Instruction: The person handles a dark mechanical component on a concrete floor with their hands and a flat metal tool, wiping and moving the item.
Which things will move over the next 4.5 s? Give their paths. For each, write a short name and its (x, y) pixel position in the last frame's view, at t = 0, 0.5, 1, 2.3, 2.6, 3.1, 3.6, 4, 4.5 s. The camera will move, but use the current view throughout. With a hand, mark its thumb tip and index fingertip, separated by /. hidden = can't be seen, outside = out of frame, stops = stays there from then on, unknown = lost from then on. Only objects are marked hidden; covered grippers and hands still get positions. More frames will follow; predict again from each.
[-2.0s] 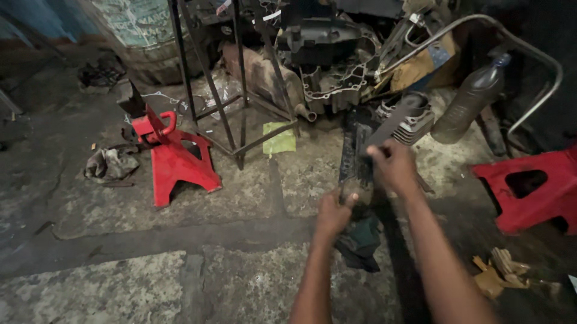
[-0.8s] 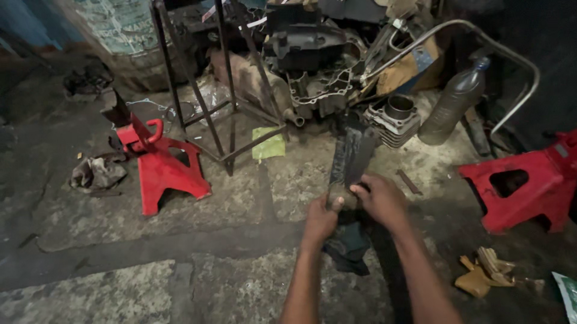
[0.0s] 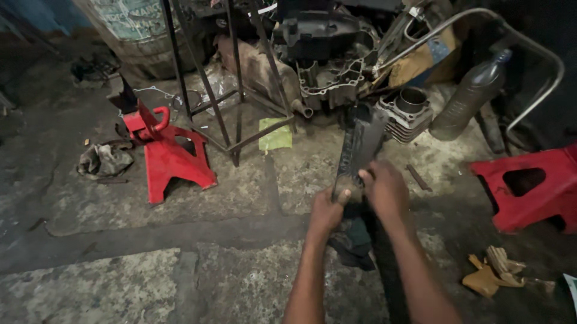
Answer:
flat metal blade: (371, 144) (381, 155) (403, 169) (381, 146) (365, 145) (394, 147) (394, 156) (385, 166) (398, 172)
left hand: (349, 192)/(347, 187) (354, 193)/(344, 191) (354, 194)/(345, 191) (351, 193)/(345, 191) (351, 194)/(346, 189) (354, 196)/(347, 197) (359, 196)/(353, 194) (357, 197)/(355, 195) (361, 200)/(353, 200)
right hand: (360, 171)/(370, 166) (366, 179)/(373, 179) (376, 190)/(379, 187) (371, 169)/(379, 169) (358, 174)/(364, 168) (365, 166)/(373, 172) (366, 173)/(374, 174) (358, 177)/(365, 180) (365, 178)/(368, 183)

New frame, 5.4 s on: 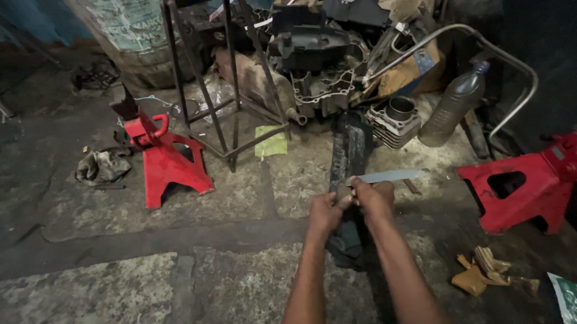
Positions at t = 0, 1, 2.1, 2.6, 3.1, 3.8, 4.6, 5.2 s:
flat metal blade: (387, 177) (381, 155) (370, 165) (371, 154) (351, 149) (364, 153) (370, 155) (362, 153)
right hand: (355, 178)/(355, 185) (352, 175)/(359, 175) (341, 178)/(347, 182) (345, 177)/(355, 179) (338, 182)/(349, 180) (344, 178)/(353, 174) stops

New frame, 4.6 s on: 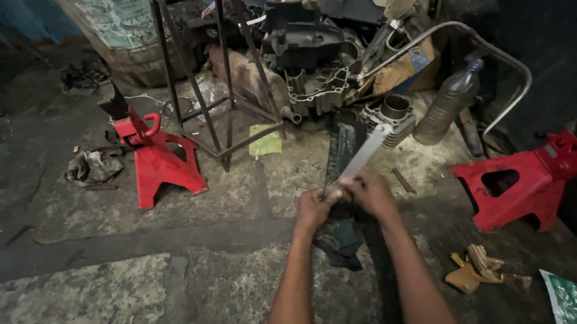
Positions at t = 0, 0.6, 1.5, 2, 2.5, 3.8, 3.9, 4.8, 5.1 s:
flat metal blade: (364, 154) (356, 152) (359, 157) (358, 150) (346, 149) (368, 155) (369, 154) (389, 156) (385, 150)
right hand: (343, 179)/(347, 175) (338, 180)/(344, 180) (337, 181)/(343, 178) (336, 179)/(343, 177) (332, 178)/(340, 178) (337, 175)/(345, 177) (342, 175)/(348, 175) (361, 175)/(374, 171) (365, 158)/(369, 160)

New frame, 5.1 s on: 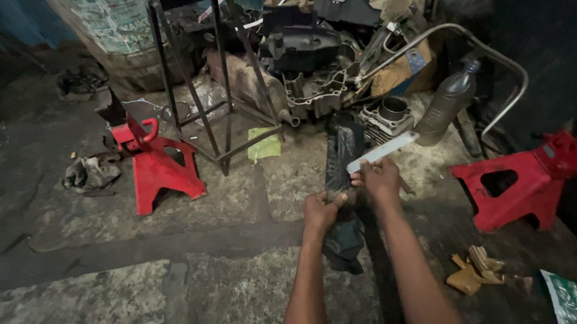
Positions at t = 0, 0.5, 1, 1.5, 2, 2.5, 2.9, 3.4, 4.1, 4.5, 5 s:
flat metal blade: (382, 152) (370, 147) (369, 154) (370, 147) (373, 165) (361, 167) (353, 164) (404, 188) (361, 232) (412, 169) (404, 189)
dark green rag: (343, 245) (343, 245) (343, 245) (343, 245) (343, 245) (343, 245) (343, 245) (343, 245) (343, 264) (330, 264) (315, 262)
left hand: (344, 197)/(337, 201) (345, 197)/(338, 196) (346, 197)/(340, 195) (346, 197)/(339, 198) (344, 198)/(340, 196) (343, 197)/(339, 197) (347, 201)/(335, 205) (334, 199)/(316, 197) (321, 221)/(323, 243) (307, 224)/(306, 243) (348, 166)/(338, 178)
right hand: (363, 161)/(367, 163) (354, 164)/(360, 168) (351, 167)/(360, 169) (352, 165)/(360, 167) (352, 172)/(357, 181) (344, 175)/(346, 181) (340, 180)/(346, 184) (384, 195)/(385, 200) (340, 250)/(341, 245) (377, 177)/(380, 177) (382, 191)/(396, 174)

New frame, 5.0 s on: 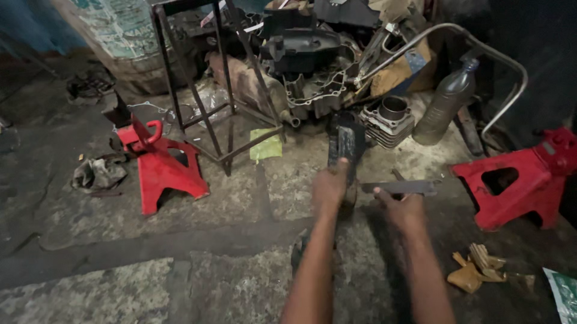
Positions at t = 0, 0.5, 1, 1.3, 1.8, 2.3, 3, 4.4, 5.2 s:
flat metal blade: (398, 188) (375, 149) (363, 149) (360, 163) (369, 154) (372, 162) (346, 162) (346, 158) (371, 183)
left hand: (342, 165)/(333, 177) (342, 173)/(339, 182) (342, 179)/(333, 182) (322, 182)/(324, 192) (344, 211)/(336, 201) (345, 212)/(336, 205) stops
right hand: (376, 190)/(390, 173) (361, 165)/(366, 166) (351, 170)/(351, 173) (348, 181)/(359, 182) (355, 174)/(357, 175) (351, 181)/(359, 185) (331, 186)/(342, 181) (328, 182)/(333, 179) (338, 188)/(342, 186)

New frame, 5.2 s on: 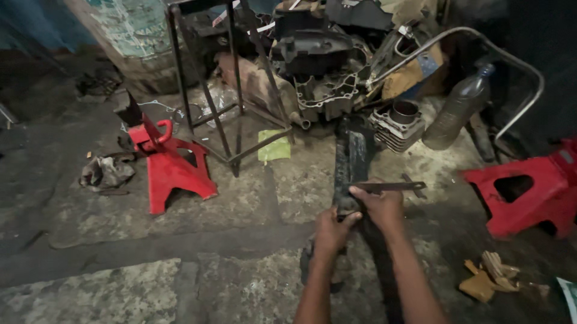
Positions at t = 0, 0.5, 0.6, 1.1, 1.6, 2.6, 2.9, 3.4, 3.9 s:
flat metal blade: (387, 187) (392, 185) (384, 186) (365, 165) (358, 163) (401, 195) (396, 196) (393, 188) (379, 185)
right hand: (353, 191)/(357, 190) (363, 191)/(371, 189) (354, 195)/(362, 194) (349, 187)/(361, 189) (347, 187)/(357, 187) (365, 201)/(369, 204) (362, 202)/(367, 203) (358, 198)/(365, 201) (350, 200)/(359, 203)

